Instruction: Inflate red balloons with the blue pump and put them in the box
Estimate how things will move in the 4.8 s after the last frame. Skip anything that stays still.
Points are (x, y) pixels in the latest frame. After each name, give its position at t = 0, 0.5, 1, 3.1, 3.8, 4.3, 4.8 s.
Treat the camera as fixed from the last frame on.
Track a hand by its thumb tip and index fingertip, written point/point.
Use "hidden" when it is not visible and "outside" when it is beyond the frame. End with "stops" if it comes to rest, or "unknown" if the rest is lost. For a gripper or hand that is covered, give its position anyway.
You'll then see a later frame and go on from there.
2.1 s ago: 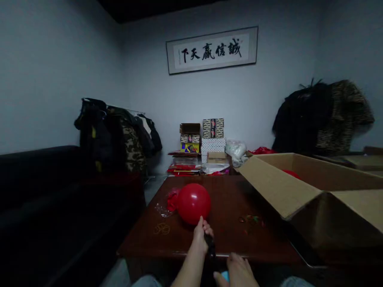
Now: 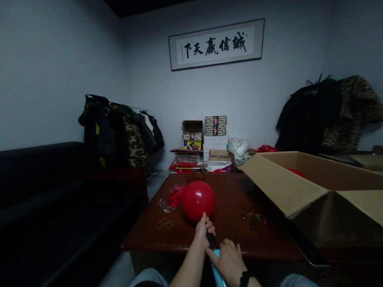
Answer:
blue and black hand pump: (216, 261) (224, 281) (221, 278) (219, 275) (216, 260) (217, 269) (218, 266)

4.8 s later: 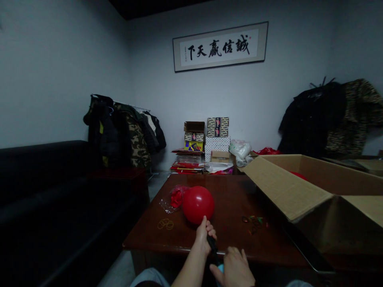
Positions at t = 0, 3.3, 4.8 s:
blue and black hand pump: (220, 267) (222, 262) (226, 283)
right hand: (214, 263)/(222, 259) (217, 258)/(224, 258) (220, 279)/(229, 273)

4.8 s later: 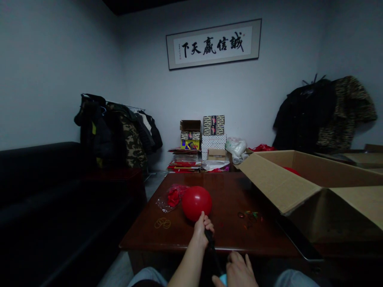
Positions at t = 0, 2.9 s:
blue and black hand pump: (222, 277) (213, 253)
right hand: (216, 273)/(225, 267) (210, 250)/(216, 247)

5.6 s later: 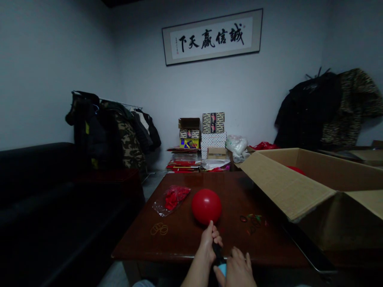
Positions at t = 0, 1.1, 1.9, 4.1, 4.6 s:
inflated red balloon: (206, 207) (197, 207) stops
blue and black hand pump: (223, 268) (224, 283) outside outside (218, 278)
left hand: (211, 219)/(213, 229) (206, 213)/(207, 223) (205, 222)/(207, 231) (205, 221)/(206, 230) (205, 218)/(206, 228)
right hand: (219, 265)/(226, 261) (222, 280)/(229, 275) unknown

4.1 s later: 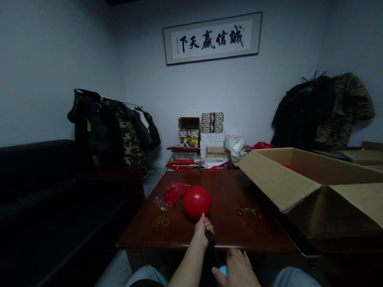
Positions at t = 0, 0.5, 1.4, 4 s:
blue and black hand pump: (222, 269) (215, 262) (223, 279) (225, 274)
right hand: (217, 268)/(225, 260) (208, 243)/(217, 244) unknown

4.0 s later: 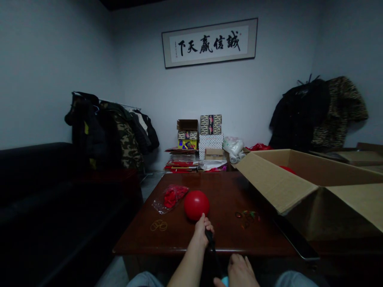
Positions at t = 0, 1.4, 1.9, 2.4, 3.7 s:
blue and black hand pump: (224, 279) (213, 262) (221, 276) stops

